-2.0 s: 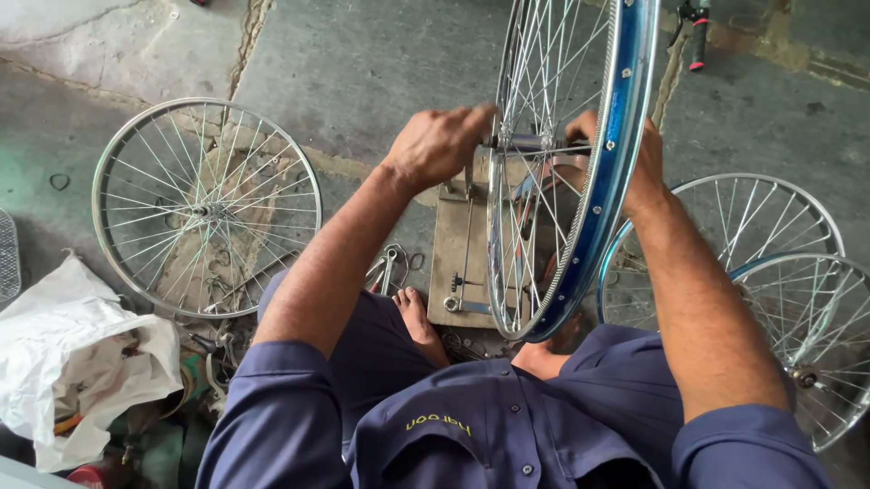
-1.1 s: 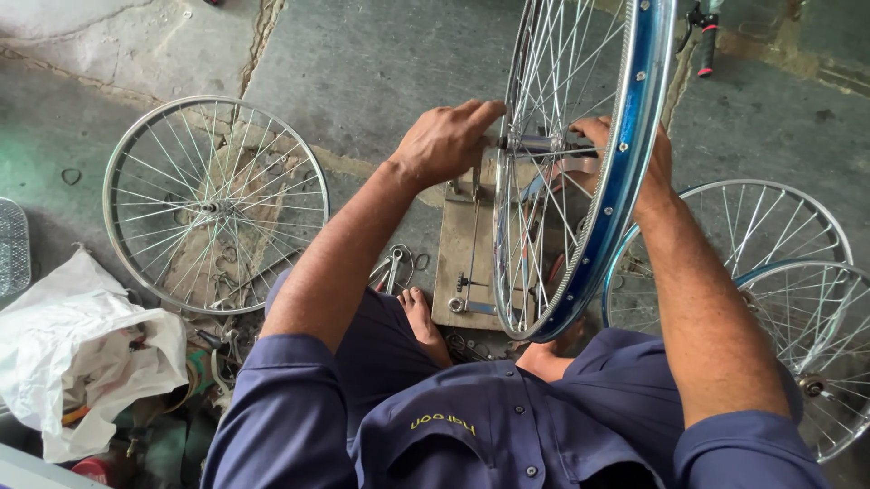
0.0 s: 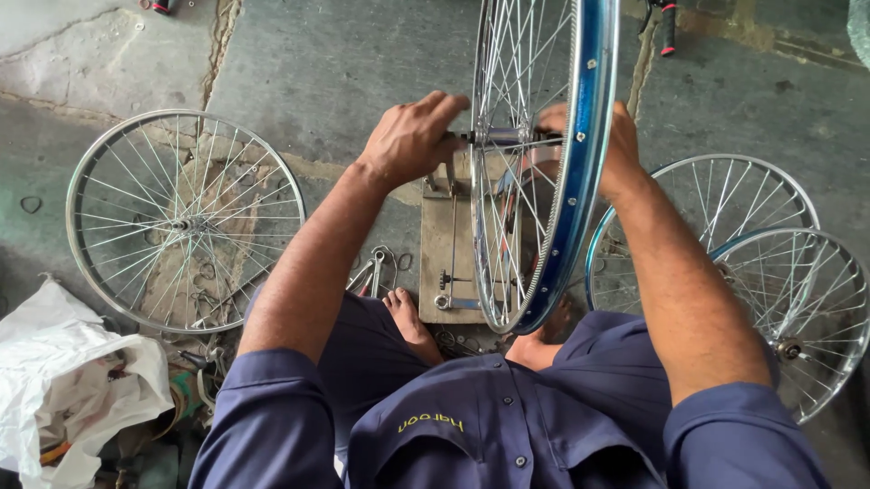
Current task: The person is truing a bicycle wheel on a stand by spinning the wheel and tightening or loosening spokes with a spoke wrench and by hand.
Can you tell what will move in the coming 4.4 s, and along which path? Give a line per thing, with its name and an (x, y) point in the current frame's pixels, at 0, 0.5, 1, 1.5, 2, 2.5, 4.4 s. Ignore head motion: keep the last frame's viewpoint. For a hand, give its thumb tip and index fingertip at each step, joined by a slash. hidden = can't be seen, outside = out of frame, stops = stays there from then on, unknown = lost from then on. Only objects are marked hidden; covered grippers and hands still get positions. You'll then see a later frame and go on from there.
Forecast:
left hand: (463, 139)/(464, 104) (470, 162)/(467, 114) (471, 147)/(464, 129) (468, 145)/(463, 128) (461, 138)/(461, 127) (459, 136)/(459, 122) (494, 327)/(486, 287)
right hand: (535, 165)/(543, 127) (523, 163)/(545, 121) (529, 150)/(549, 137) (527, 157)/(552, 117) (531, 151)/(541, 131) (527, 146)/(542, 133) unknown

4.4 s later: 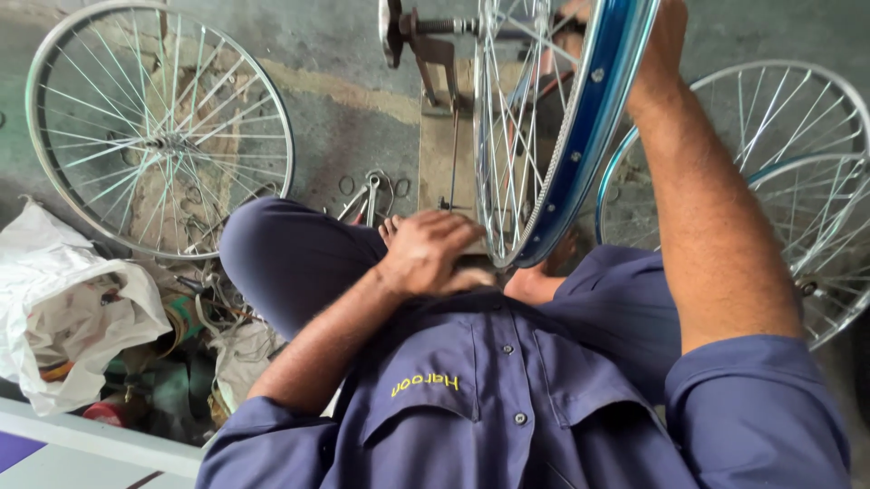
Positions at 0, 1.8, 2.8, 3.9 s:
blue-rimmed bicycle wheel: hidden (552, 61) (520, 17) (520, 17)

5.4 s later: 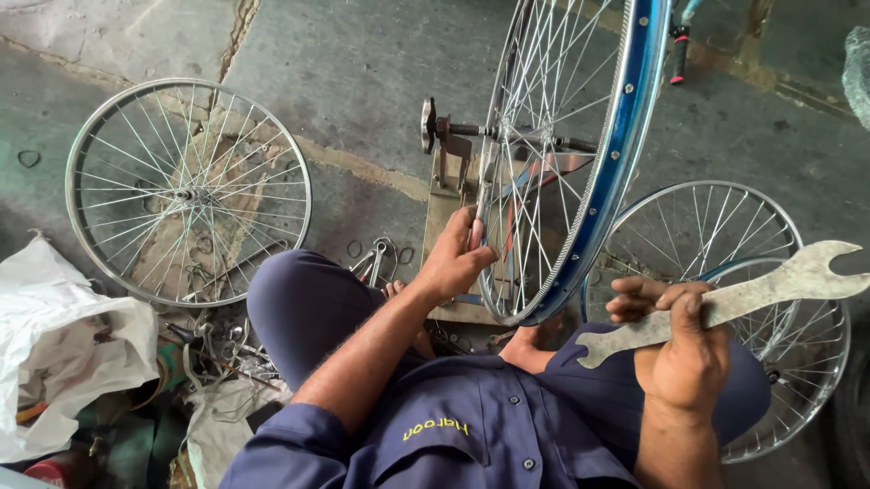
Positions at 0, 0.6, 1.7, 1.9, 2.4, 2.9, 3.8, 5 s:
blue-rimmed bicycle wheel: (568, 140) (568, 140) (568, 140) (568, 140) (568, 140) (568, 140) (568, 140) (527, 138)
large flat steel wrench: (720, 304) (692, 300) (599, 240) (592, 239) (604, 208) (634, 116) (661, 30) (844, 230)
red-handled pliers: (480, 215) (481, 195) (462, 193) (463, 194) (464, 200) (468, 205) (466, 201) (734, 244)
left hand: (490, 253)/(481, 218) (498, 227)/(476, 214) (480, 238)/(472, 205) (479, 237)/(475, 204) (480, 240)/(475, 204) (485, 250)/(477, 210) (485, 249)/(459, 192) (465, 319)/(462, 291)
right hand: (696, 297)/(665, 301) (663, 296)/(639, 299) (583, 200)/(589, 187) (579, 203)/(590, 188) (584, 164)/(585, 158) (595, 111)/(593, 125) (636, 21)/(619, 54) (756, 217)/(736, 217)

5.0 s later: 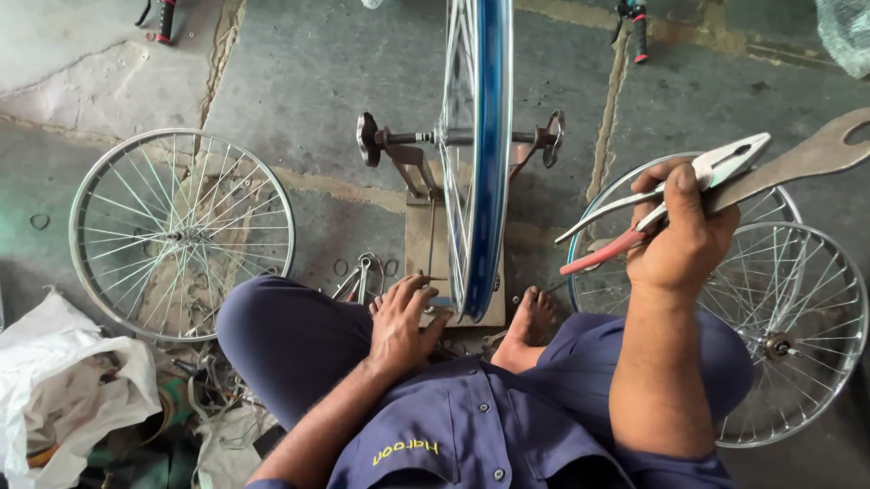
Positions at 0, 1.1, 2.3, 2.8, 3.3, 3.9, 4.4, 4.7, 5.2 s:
blue-rimmed bicycle wheel: (476, 136) (471, 141) hidden (494, 221) (417, 205) (447, 202) (432, 204) stops
large flat steel wrench: (775, 166) (525, 247) hidden hidden (520, 230) stops
red-handled pliers: (673, 201) (520, 281) hidden hidden (526, 256) stops
left hand: (446, 322)/(438, 295) (454, 339)/(461, 288) (398, 306)/(413, 305) (455, 351)/(440, 311) (442, 344)/(435, 327) (459, 323)/(433, 255) (465, 340)/(469, 295) (424, 332)/(433, 304) (438, 339)/(442, 318)
right hand: (682, 169)/(669, 174) (514, 236)/(519, 244) unknown

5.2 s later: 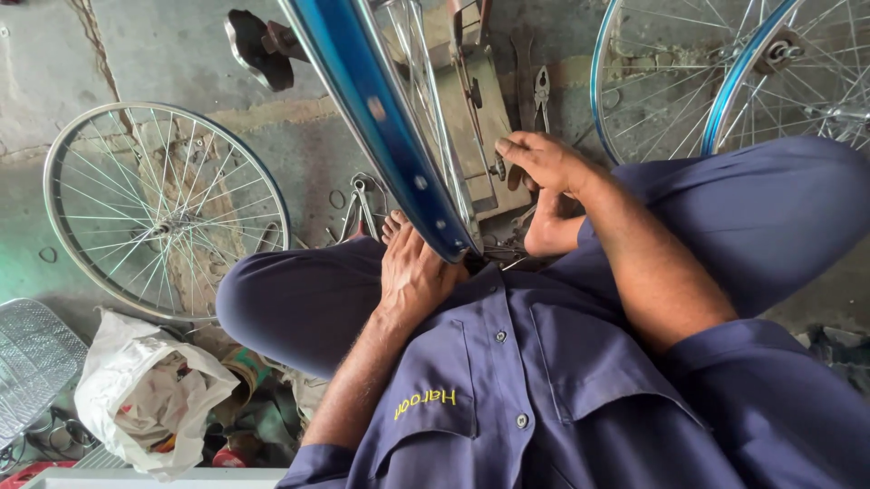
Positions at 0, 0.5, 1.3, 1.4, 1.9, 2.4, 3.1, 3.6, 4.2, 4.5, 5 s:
blue-rimmed bicycle wheel: (387, 92) (383, 97) (549, 12) (534, 8) (516, 16) (480, 4) (468, 10) (471, 14) (479, 9) outside outside
small round spoke wrench: hidden hidden hidden hidden (595, 84) (512, 134) (513, 136) (501, 155) (490, 158) (484, 169) hidden
left hand: (458, 252)/(453, 230) (443, 233)/(438, 216) (489, 154)/(453, 92) (482, 151)/(444, 91) (439, 133)/(421, 103) (442, 143)/(441, 121) (454, 149)/(441, 121) (453, 149)/(440, 121) (452, 148)/(441, 120) (471, 158)/(459, 134) (483, 171)/(469, 153)
right hand: (497, 153)/(497, 156) (503, 140)/(507, 135) (558, 150)/(561, 138) (566, 149)/(568, 138) (594, 91)/(581, 79) (509, 138)/(493, 125) (510, 139)/(493, 126) (500, 142)/(489, 129) (487, 165)/(482, 145) (482, 170)/(478, 151) (483, 222)/(486, 201)

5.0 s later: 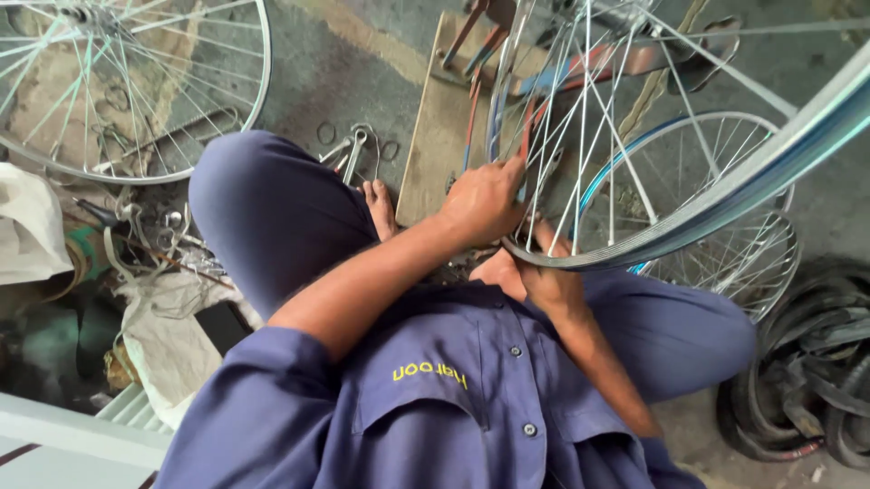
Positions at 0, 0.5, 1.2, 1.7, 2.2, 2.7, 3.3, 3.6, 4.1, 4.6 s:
blue-rimmed bicycle wheel: (646, 75) (648, 34) (648, 64) (650, 76) (644, 72) (648, 66) (641, 86) (644, 80) (640, 87) (640, 77)
small round spoke wrench: hidden hidden (529, 217) (515, 191) hidden hidden (533, 226) (543, 194) (518, 194) (515, 197)
left hand: (523, 201)/(520, 180) (536, 208)/(519, 181) (519, 183)/(514, 164) (516, 163)/(516, 146) (513, 190)/(502, 169) (533, 216)/(511, 188) (518, 213)/(511, 185) (510, 175)/(511, 157) (512, 176)/(516, 155) (508, 203)/(509, 173)
right hand: (508, 241)/(522, 226) (530, 242)/(535, 233) (533, 232)/(531, 203) (521, 201)/(518, 174) (507, 229)/(519, 216) (512, 249)/(528, 246) (528, 231)/(530, 206) (534, 205)/(533, 181) (517, 203)/(521, 179) (519, 218)/(521, 197)

